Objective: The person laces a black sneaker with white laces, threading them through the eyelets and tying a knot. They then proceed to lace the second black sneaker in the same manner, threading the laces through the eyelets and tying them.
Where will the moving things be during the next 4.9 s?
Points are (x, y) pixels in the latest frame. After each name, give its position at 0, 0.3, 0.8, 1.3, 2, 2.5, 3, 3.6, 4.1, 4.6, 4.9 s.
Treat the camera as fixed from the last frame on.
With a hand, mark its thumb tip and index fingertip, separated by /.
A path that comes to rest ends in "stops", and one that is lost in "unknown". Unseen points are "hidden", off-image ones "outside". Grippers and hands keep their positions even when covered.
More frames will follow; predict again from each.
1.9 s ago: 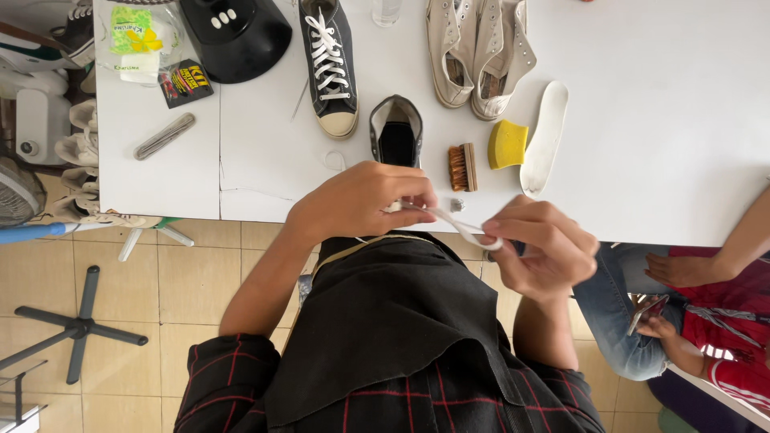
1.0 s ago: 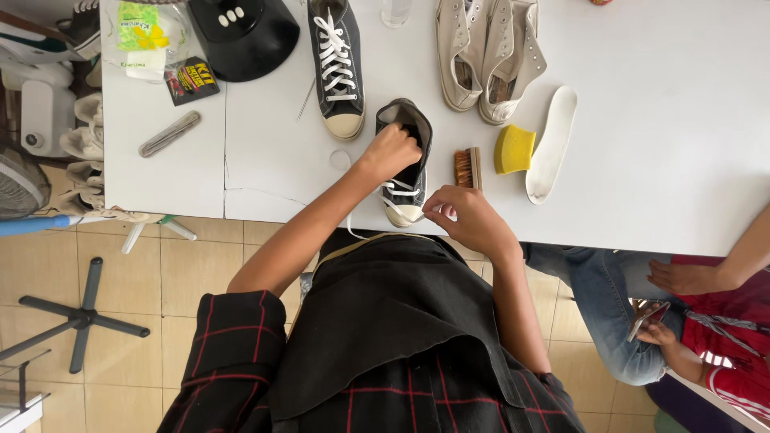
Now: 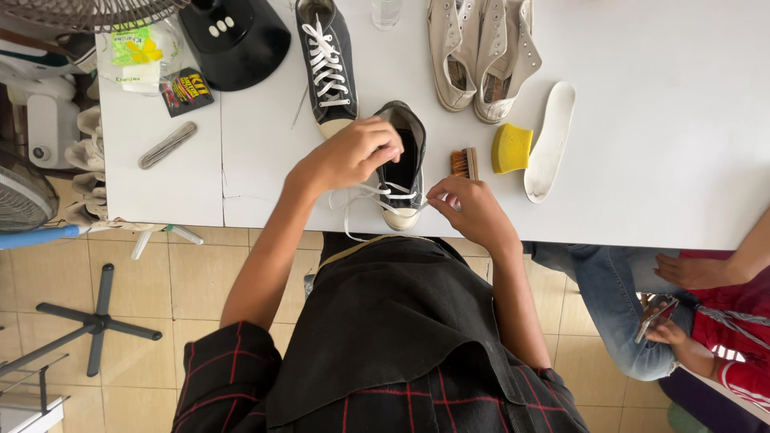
white shoelace: (398, 201) (401, 199) (399, 197) (406, 197) (403, 196) (403, 197) (403, 196) (405, 197) (410, 188) (403, 192) (399, 191)
wooden shoe brush: (464, 164) (464, 164) (464, 164) (464, 164) (464, 164) (464, 164) (464, 164) (464, 164) (464, 164) (487, 178) (480, 189)
left hand: (401, 154)/(392, 163) (411, 198)/(412, 192) (410, 178)/(402, 182) (411, 175)/(404, 182) (411, 178)/(406, 182) (410, 181)/(408, 182) (412, 185)/(408, 186) (410, 196)/(412, 179) (401, 181)/(402, 174) (385, 187)/(380, 180) (380, 191)/(374, 186)
right hand: (432, 202)/(428, 199) (419, 196)/(417, 189) (438, 180)/(438, 172) (422, 192)/(422, 186) (421, 190)/(422, 184) (422, 192)/(423, 185) (422, 193)/(422, 186) (444, 197)/(438, 189) (459, 185)/(467, 172) (446, 195)/(447, 184) (419, 194)/(424, 192)

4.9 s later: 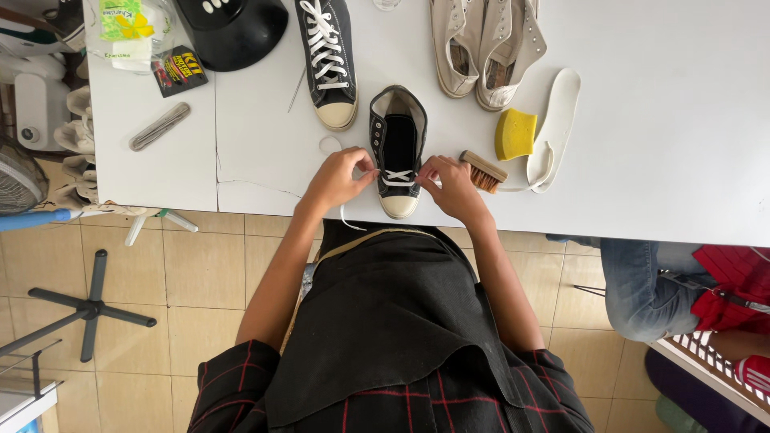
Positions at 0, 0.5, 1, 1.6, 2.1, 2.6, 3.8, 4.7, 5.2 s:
white shoelace: (398, 177) (400, 177) (460, 219) (391, 220) (396, 233) (393, 247) (389, 177) stops
left hand: (379, 176)/(373, 171) (326, 176)/(326, 188) (323, 163)/(326, 284) (484, 140)/(481, 115) (534, 103)/(492, 89) (523, 96)/(485, 109) (381, 164)/(378, 156) (313, 192)/(311, 199) (358, 168)/(353, 174)
right hand: (419, 180)/(424, 178) (455, 191)/(453, 191) (527, 228)/(491, 229) (526, 122)/(569, 112) (580, 72)/(596, 68) (600, 78)/(606, 71) (387, 160)/(389, 163) (424, 178)/(425, 170) (412, 182)/(408, 173)

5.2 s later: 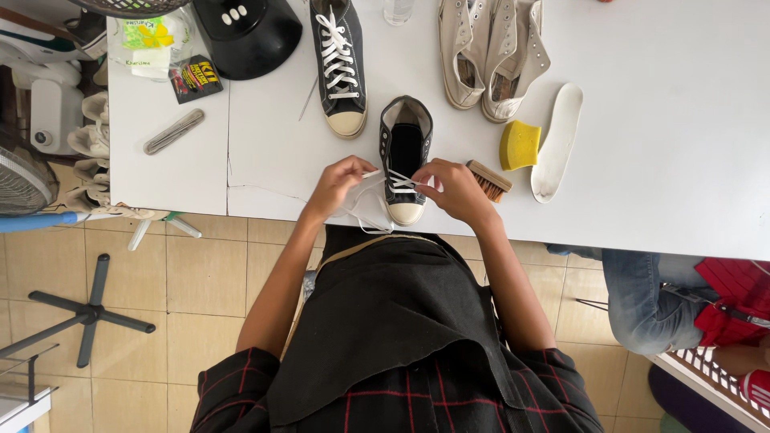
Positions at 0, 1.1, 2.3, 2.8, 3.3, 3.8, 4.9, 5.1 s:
white shoelace: (402, 184) (374, 205) (406, 184) (407, 181) (409, 181) (416, 179) (403, 179) (405, 178)
left hand: (365, 175)/(360, 181) (380, 187)/(373, 168) (423, 184)/(421, 174) (413, 165)/(405, 168) (412, 167)/(407, 169) (404, 174)/(400, 172) (378, 172)/(378, 165) (369, 175)/(369, 174)
right hand: (418, 190)/(415, 180) (383, 181)/(382, 181) (419, 171)/(419, 162) (449, 170)/(447, 159) (448, 172)/(447, 164) (466, 177)/(469, 178) (429, 178)/(429, 169) (434, 180)/(433, 175)

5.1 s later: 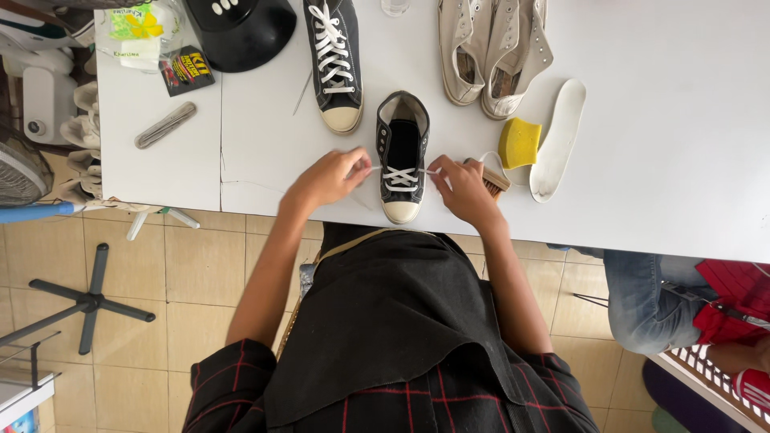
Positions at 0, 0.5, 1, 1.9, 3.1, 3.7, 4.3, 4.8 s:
white shoelace: (401, 176) (396, 181) (395, 203) (400, 201) (393, 178) (393, 178) (393, 179) (386, 174)
left hand: (363, 173)/(364, 172) (274, 196)/(286, 238) (438, 134)/(434, 117) (433, 139)/(411, 136) (384, 167)/(378, 153) (379, 163)/(378, 155) (369, 155)/(368, 154) (282, 160)/(296, 162)
right hand: (431, 178)/(430, 173) (523, 196)/(503, 200) (477, 118)/(498, 102) (516, 96)/(531, 89) (389, 152)/(399, 159) (391, 155)/(395, 163) (388, 162)/(391, 160) (429, 180)/(425, 164)

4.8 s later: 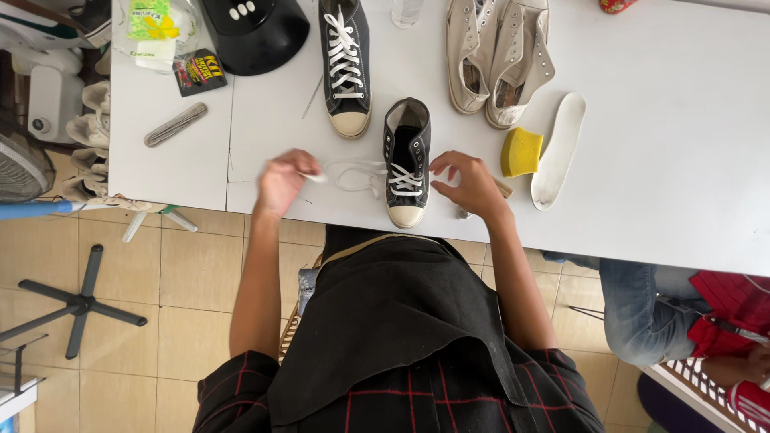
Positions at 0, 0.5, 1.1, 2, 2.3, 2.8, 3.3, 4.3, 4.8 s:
white shoelace: (391, 178) (403, 173) (404, 177) (400, 176) (368, 179) (463, 185) (409, 175) stops
left hand: (290, 161)/(304, 163) (385, 166)/(383, 162) (383, 162)/(382, 161) (379, 183)/(368, 162) (370, 178)/(371, 159) (436, 197)/(432, 194) (413, 187)/(416, 171) (411, 156)/(403, 157) (423, 160)/(416, 159)
right hand: (434, 184)/(430, 168) (420, 171)/(418, 164) (415, 173)/(417, 172) (414, 154)/(409, 142) (386, 171)/(383, 171) (498, 181)/(500, 183) (411, 178)/(407, 172) (425, 136)/(440, 138) (450, 141)/(448, 143)

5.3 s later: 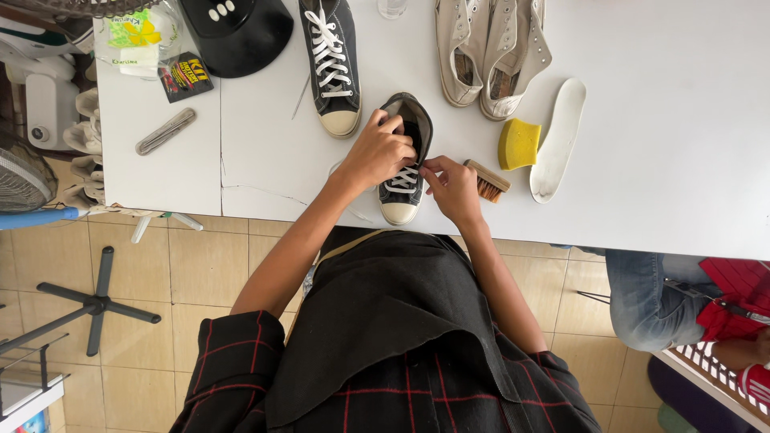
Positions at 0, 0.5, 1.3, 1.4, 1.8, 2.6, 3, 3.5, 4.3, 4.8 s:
white shoelace: (403, 178) (403, 179) (403, 178) (403, 179) (411, 174) (400, 175) (400, 176) (399, 177) (398, 183) (399, 203)
left hand: (416, 161)/(408, 161) (417, 161)/(409, 162) (415, 162)/(410, 161) (416, 162)/(410, 160) (400, 174)/(411, 156) (375, 172)/(377, 158) (383, 174)/(379, 155) (381, 177)/(376, 176) (312, 190)/(320, 206) (418, 126)/(412, 113)
right hand: (422, 171)/(422, 165) (422, 172)/(421, 166) (423, 173)/(422, 166) (423, 174)/(422, 165) (483, 176)/(481, 174) (445, 175)/(453, 169) (426, 171)/(424, 160) (417, 167)/(422, 169) (484, 191)/(471, 186) (469, 125)/(465, 119)

